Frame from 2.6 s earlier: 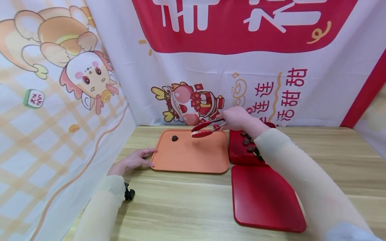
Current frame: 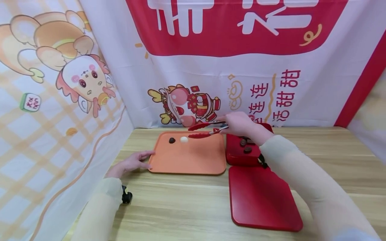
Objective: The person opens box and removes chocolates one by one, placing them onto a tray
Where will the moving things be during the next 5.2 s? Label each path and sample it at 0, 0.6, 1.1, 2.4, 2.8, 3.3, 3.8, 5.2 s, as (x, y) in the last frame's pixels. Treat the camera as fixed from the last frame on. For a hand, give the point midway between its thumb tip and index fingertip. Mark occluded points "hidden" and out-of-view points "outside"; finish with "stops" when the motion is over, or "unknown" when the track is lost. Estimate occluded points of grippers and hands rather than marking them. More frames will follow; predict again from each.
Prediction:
red tongs: (217, 127) (239, 126) (261, 128) (275, 144) (277, 143) (278, 142) (274, 131) (232, 127)
oval brown chocolate: (247, 150) (247, 150) (247, 150) (247, 150) (247, 150) (247, 147) (242, 134) (207, 133)
right hand: (215, 128) (239, 126) (259, 130) (276, 144) (276, 145) (277, 143) (275, 132) (233, 127)

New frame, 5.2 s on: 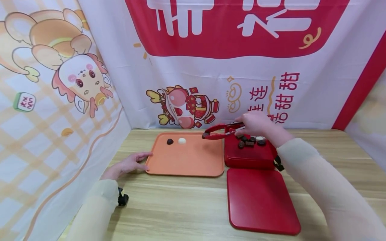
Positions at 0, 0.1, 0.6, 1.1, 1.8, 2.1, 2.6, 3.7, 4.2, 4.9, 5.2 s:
red tongs: (231, 129) (229, 130) (218, 130) (216, 133) (219, 131) (225, 127) (248, 123) (276, 128) stops
oval brown chocolate: (206, 135) (203, 135) (196, 137) (195, 140) stops
right hand: (232, 129) (229, 129) (218, 130) (216, 134) (218, 132) (225, 126) (245, 123) (275, 129) (275, 132) stops

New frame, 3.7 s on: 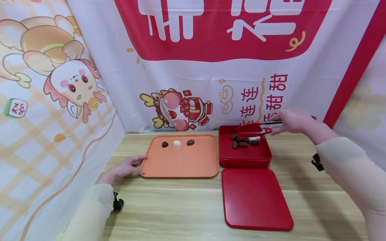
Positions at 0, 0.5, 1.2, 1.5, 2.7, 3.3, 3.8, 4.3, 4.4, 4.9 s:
red tongs: (267, 127) (268, 130) (268, 129) (268, 130) hidden (270, 134) (271, 134) (273, 126) (271, 124) (251, 119)
oval dark chocolate: (255, 143) (255, 143) (255, 143) (255, 143) hidden (249, 146) (249, 146) (246, 134) (243, 131) (222, 128)

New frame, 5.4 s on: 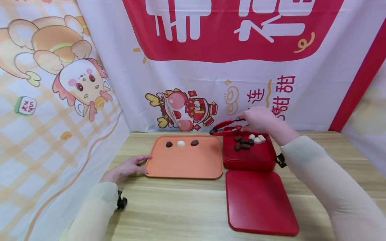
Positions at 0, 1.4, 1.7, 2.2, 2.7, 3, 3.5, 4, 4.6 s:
red tongs: (238, 125) (226, 134) (226, 134) (230, 132) (246, 126) (253, 127) (268, 131) (276, 139) (273, 143)
oval dark chocolate: (212, 132) (207, 142) stops
right hand: (237, 126) (226, 135) (225, 136) (227, 133) (242, 127) (251, 127) (263, 133) (271, 141) (269, 145)

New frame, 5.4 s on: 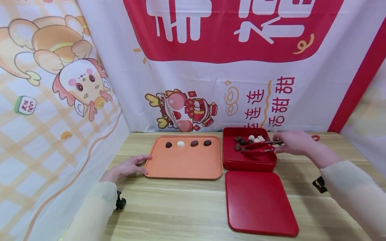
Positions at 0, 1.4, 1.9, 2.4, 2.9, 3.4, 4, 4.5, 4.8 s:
red tongs: (272, 146) (266, 129) (254, 128) (237, 132) (222, 137) (212, 139) (198, 144) (188, 148) (186, 148)
rectangular brown chocolate: (244, 149) (234, 129) (221, 128) (205, 133) (193, 140) (184, 144) (174, 149) (165, 154) (164, 154)
right hand: (270, 148) (265, 133) (252, 131) (236, 134) (221, 139) (211, 141) (199, 147) (188, 151) (186, 152)

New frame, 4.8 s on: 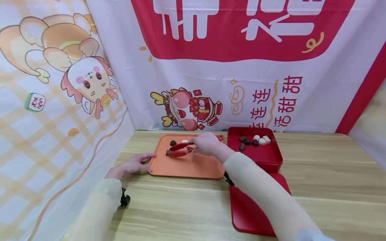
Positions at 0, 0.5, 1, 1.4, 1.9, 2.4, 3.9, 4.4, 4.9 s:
red tongs: (191, 147) (192, 147) (198, 143) (219, 135) (257, 125) (270, 136) (271, 146) (271, 146) (275, 141)
right hand: (191, 150) (192, 150) (199, 145) (217, 134) (255, 126) (267, 137) (268, 146) (269, 147) (273, 142)

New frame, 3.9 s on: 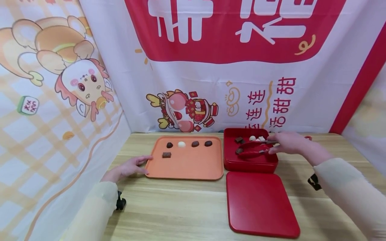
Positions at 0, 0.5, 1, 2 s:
red tongs: (267, 147) (267, 147) (270, 141) (256, 133)
round brown chocolate: (239, 151) (238, 151) (240, 143) (224, 137)
right hand: (264, 146) (264, 147) (268, 143) (255, 134)

